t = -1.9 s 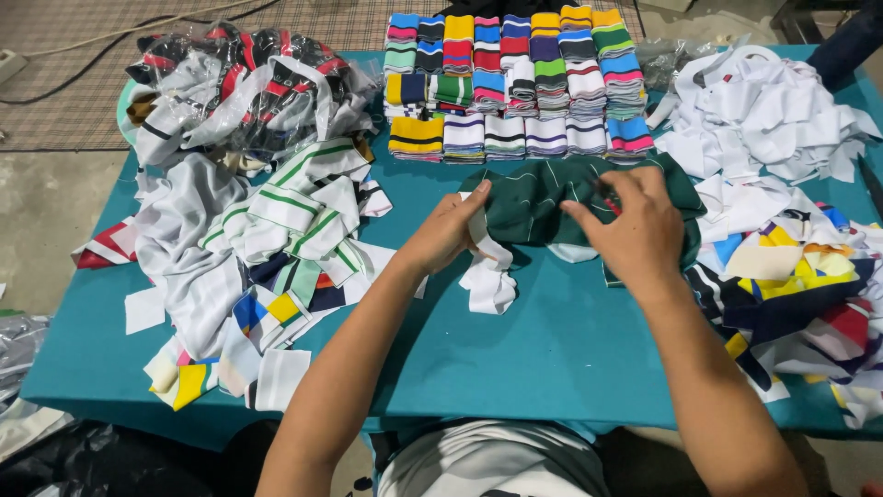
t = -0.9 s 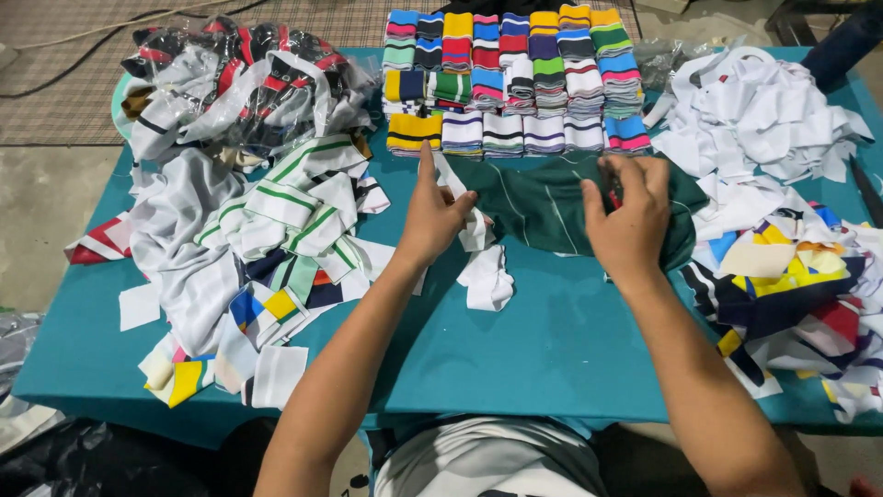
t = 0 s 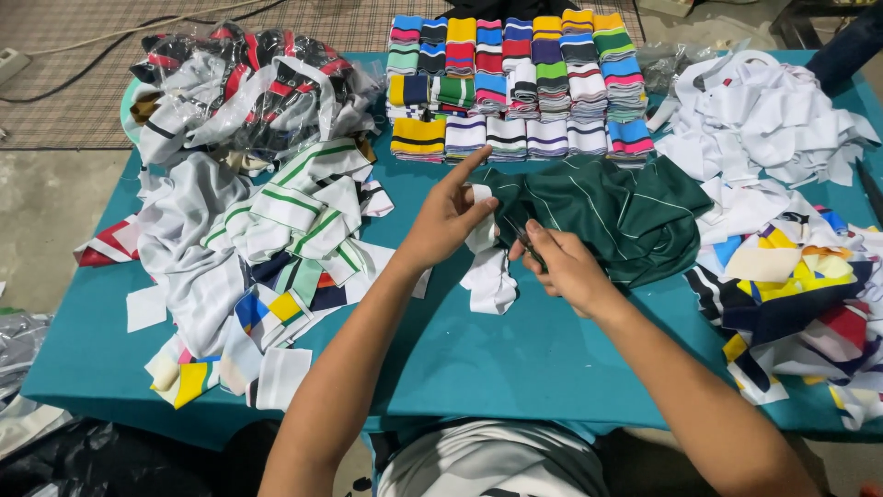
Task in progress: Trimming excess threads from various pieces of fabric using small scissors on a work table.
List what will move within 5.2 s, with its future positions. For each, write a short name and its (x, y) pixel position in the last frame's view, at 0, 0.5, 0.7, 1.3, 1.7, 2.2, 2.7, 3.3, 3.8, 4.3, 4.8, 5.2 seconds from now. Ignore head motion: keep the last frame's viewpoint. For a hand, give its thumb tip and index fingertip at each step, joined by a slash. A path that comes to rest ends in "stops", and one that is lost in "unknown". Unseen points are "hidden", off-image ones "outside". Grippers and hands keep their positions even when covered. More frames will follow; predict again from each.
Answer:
left hand: (490, 207)/(487, 149) (500, 226)/(496, 148) (513, 242)/(507, 151) (518, 239)/(504, 147) (521, 241)/(507, 148) (523, 247)/(510, 148) (520, 253)/(518, 158) (522, 257)/(519, 159) (521, 257)/(519, 158) (523, 257)/(519, 155) (518, 248)/(529, 171) (514, 221)/(517, 161)

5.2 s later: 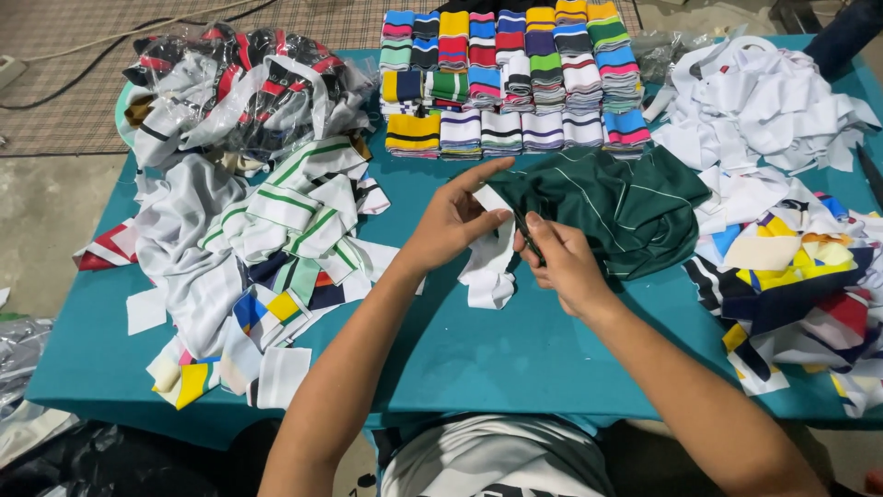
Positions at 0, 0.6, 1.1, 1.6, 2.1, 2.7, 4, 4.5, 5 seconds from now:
left hand: (509, 215)/(511, 155) (516, 236)/(518, 154) (518, 241)/(522, 161) (516, 247)/(523, 162) (514, 250)/(529, 160) (512, 255)/(530, 163) (484, 206)/(490, 145) (499, 226)/(506, 156) (505, 240)/(519, 167)
right hand: (530, 213)/(515, 249) (529, 219)/(516, 255) (526, 217)/(516, 257) (528, 213)/(518, 254) (527, 214)/(517, 256) (524, 217)/(518, 259) (523, 215)/(509, 258) (523, 215)/(504, 263) (516, 219)/(509, 267)

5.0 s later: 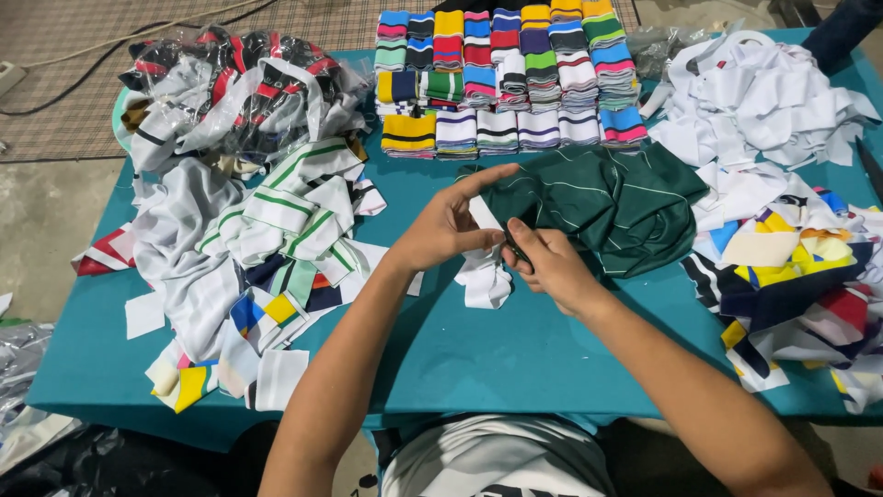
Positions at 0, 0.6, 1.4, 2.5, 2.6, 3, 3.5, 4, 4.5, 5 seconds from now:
green pinstriped fabric with white edge: (593, 206) (595, 207) (595, 207) (578, 201) (571, 199) (572, 179) (570, 184) (587, 200) stops
small red and black thread scissors: (513, 243) (514, 244) (513, 244) (574, 206) (596, 195) (646, 159) (627, 178) (513, 239) stops
left hand: (501, 240)/(514, 166) (503, 245)/(519, 167) (503, 249)/(521, 170) (465, 178)/(488, 162) (454, 179)/(474, 159) (473, 175)/(475, 139) (473, 194)/(490, 157) (485, 214)/(489, 147) (495, 226)/(506, 147) (496, 228)/(509, 150)
right hand: (513, 218)/(506, 267) (512, 218)/(511, 264) (513, 217)/(509, 262) (542, 198)/(562, 199) (570, 197)/(591, 177) (639, 156)/(648, 146) (618, 172)/(629, 157) (523, 214)/(512, 266) (521, 212)/(513, 268) (518, 211)/(513, 259)

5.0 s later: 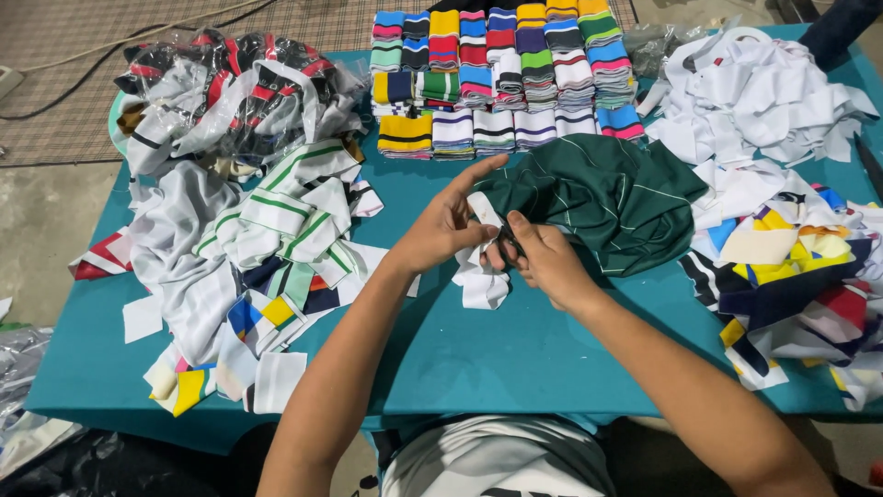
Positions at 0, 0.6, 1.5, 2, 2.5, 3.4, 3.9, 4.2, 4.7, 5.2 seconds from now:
green pinstriped fabric with white edge: (590, 199) (590, 200) (592, 199) (592, 201) (590, 200) (570, 188) (588, 196) stops
small red and black thread scissors: (510, 239) (510, 237) (511, 235) (513, 237) (518, 238) (596, 194) (509, 239) (510, 239) (506, 231) (514, 241)
left hand: (493, 229)/(506, 151) (496, 231)/(510, 153) (494, 241)/(509, 165) (495, 243)/(515, 160) (494, 232)/(507, 156) (476, 203)/(480, 152) (488, 225)/(485, 151) (494, 230)/(495, 159) (493, 229)/(494, 157) (498, 225)/(498, 142)
right hand: (515, 211)/(511, 260) (516, 210)/(509, 257) (515, 210)/(513, 256) (514, 210)/(513, 258) (520, 209)/(518, 263) (571, 176)/(569, 180) (514, 212)/(495, 254) (511, 210)/(501, 252) (513, 205)/(510, 248) (517, 206)/(497, 258)

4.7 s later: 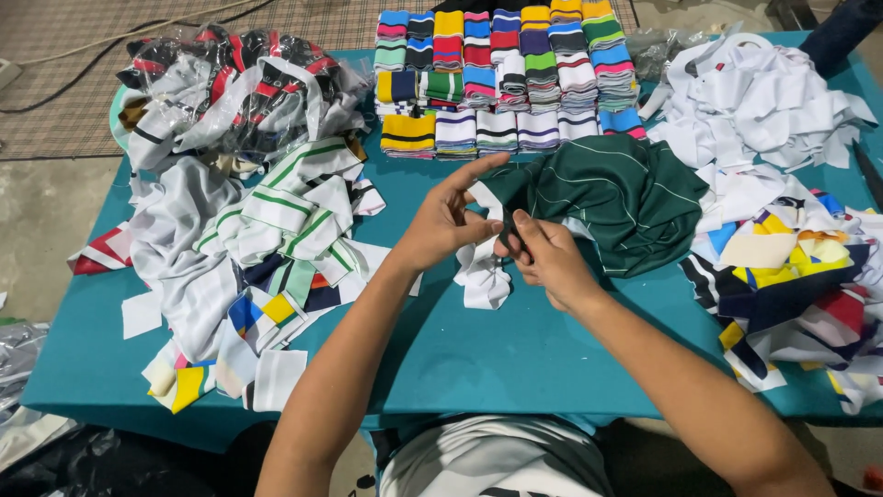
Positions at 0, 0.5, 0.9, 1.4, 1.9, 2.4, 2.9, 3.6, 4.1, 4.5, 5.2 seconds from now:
small red and black thread scissors: (509, 232) (517, 242) (519, 240) (517, 238) (517, 238) (516, 237) (515, 238) (514, 237) (517, 235) (577, 213) (592, 206)
left hand: (497, 230)/(499, 158) (502, 226)/(504, 143) (503, 220)/(515, 159) (501, 231)/(516, 163) (497, 236)/(514, 169) (496, 242)/(519, 169) (499, 238)/(523, 158) (501, 244)/(525, 162) (504, 248)/(527, 169) (483, 194)/(497, 161) (479, 193)/(490, 150)
right hand: (517, 206)/(513, 249) (521, 207)/(501, 258) (520, 205)/(508, 255) (519, 209)/(514, 256) (519, 212)/(519, 257) (516, 213)/(519, 258) (515, 214)/(516, 259) (515, 216)/(515, 260) (520, 212)/(524, 260) (545, 198)/(559, 206) (572, 186)/(557, 195)

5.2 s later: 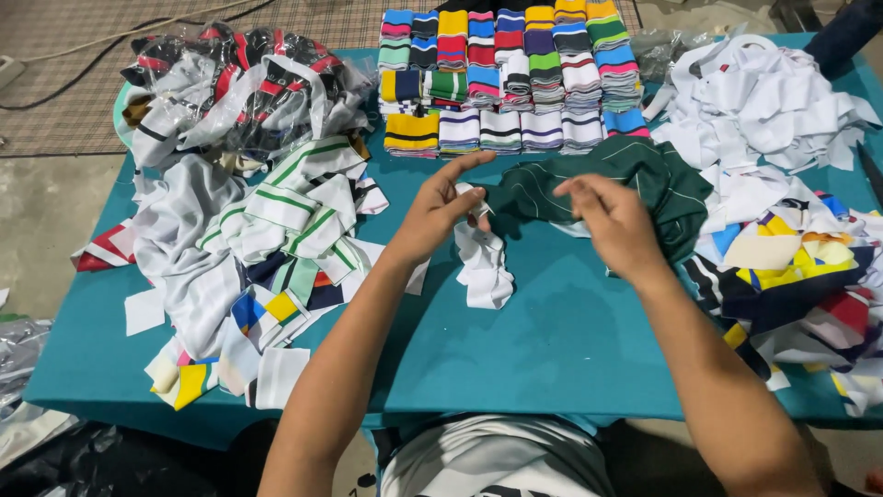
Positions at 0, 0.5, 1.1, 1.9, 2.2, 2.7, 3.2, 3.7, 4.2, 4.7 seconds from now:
small red and black thread scissors: (596, 204) (522, 240) (514, 233) (513, 235) (512, 235) (513, 234) (514, 234) (513, 234) (549, 220) (532, 226)
left hand: (483, 191)/(494, 148) (495, 217)/(504, 151) (500, 223)/(509, 149) (498, 225)/(510, 148) (501, 229)/(512, 151) (504, 238)/(519, 164) (506, 243)/(520, 165) (510, 251)/(527, 167) (489, 198)/(498, 156) (451, 170)/(445, 120)
right hand: (576, 184)/(561, 193) (524, 210)/(511, 257) (518, 214)/(515, 258) (515, 213)/(517, 261) (516, 215)/(521, 261) (516, 215)/(520, 260) (516, 215)/(515, 258) (515, 215)/(519, 257) (551, 196)/(543, 239) (536, 202)/(524, 242)

